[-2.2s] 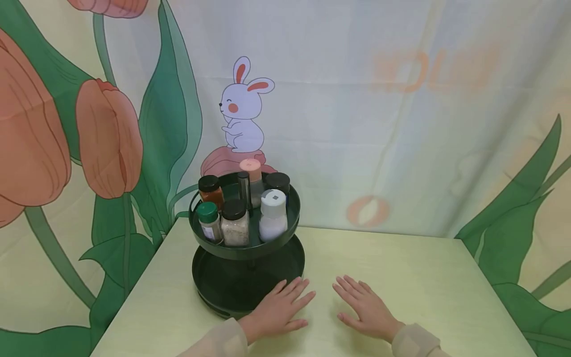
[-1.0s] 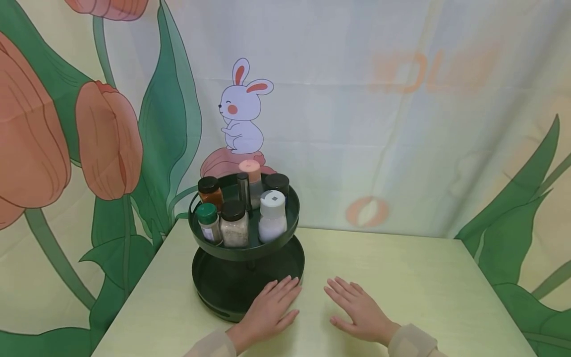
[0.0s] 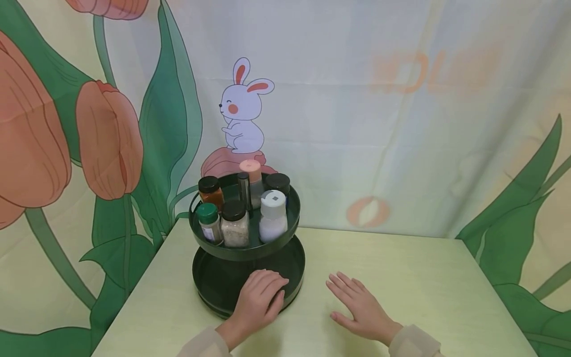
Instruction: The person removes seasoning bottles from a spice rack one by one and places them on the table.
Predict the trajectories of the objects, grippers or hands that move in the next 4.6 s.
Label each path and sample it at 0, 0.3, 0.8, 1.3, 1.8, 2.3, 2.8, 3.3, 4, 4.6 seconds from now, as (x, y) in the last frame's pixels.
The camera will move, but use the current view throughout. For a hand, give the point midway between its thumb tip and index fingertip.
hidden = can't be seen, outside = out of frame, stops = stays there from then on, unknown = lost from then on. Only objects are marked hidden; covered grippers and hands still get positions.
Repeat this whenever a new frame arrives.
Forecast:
left hand: (279, 273) (272, 268) (250, 253) (235, 245) (223, 235) (215, 230) (207, 226) (203, 224) stops
right hand: (318, 284) (318, 284) (319, 283) (320, 282) (320, 282) (319, 281) (319, 280) (319, 276) (317, 265) (316, 256)

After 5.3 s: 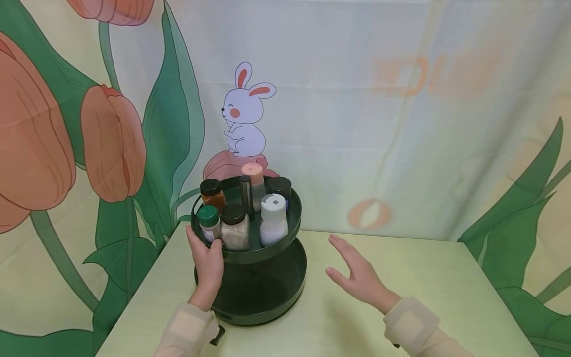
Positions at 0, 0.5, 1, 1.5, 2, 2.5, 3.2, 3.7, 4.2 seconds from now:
right hand: (318, 246) (314, 232) (306, 224) (296, 217) (288, 212) (279, 210) (269, 209) stops

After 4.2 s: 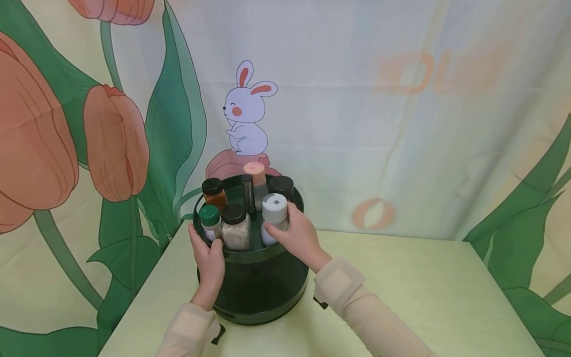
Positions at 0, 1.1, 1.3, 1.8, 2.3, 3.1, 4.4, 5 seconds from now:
white salt shaker bottle: (275, 218) (275, 218) (274, 218) (275, 218) (277, 215) (279, 210) (299, 200) (315, 198)
right hand: (269, 211) (269, 211) (269, 211) (270, 211) (272, 208) (274, 202) (291, 193) (306, 192)

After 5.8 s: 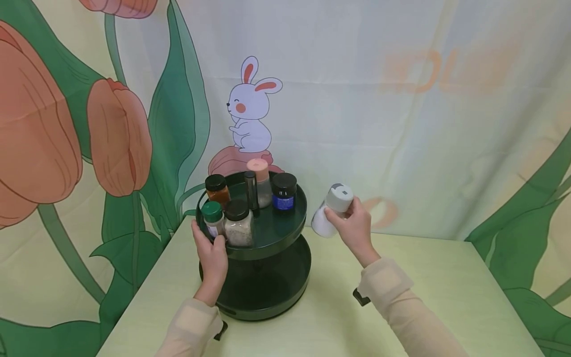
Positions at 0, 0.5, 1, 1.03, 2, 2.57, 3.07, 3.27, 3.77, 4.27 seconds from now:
white salt shaker bottle: (332, 210) (335, 220) (336, 228) (336, 229) (337, 239) (337, 248) (335, 253) (335, 256) (336, 262) (336, 266)
right hand: (321, 202) (323, 211) (324, 217) (324, 218) (325, 229) (325, 236) (323, 242) (324, 243) (325, 248) (325, 252)

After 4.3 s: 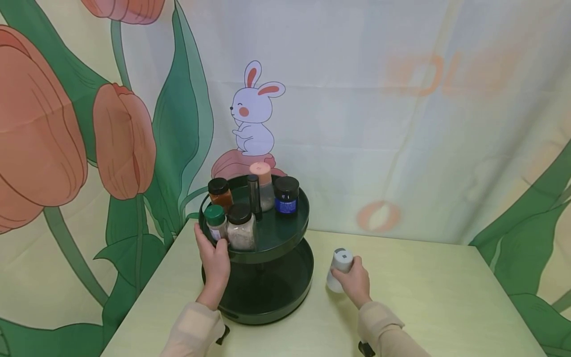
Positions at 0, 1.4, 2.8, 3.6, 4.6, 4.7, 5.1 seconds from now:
white salt shaker bottle: (339, 270) (342, 275) (342, 276) (342, 283) stops
right hand: (328, 256) (330, 260) (332, 254) (330, 239) (316, 218) (316, 216) (312, 212)

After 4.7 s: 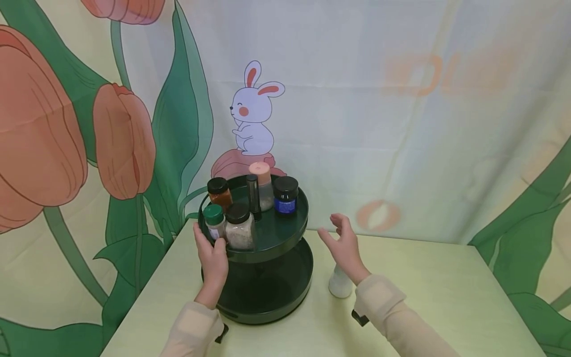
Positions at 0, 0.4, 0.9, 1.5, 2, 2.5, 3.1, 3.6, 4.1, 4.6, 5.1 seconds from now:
right hand: (315, 216) (311, 212) (308, 208) (301, 202) (296, 198) (293, 192) (288, 190) (281, 192) (280, 194) stops

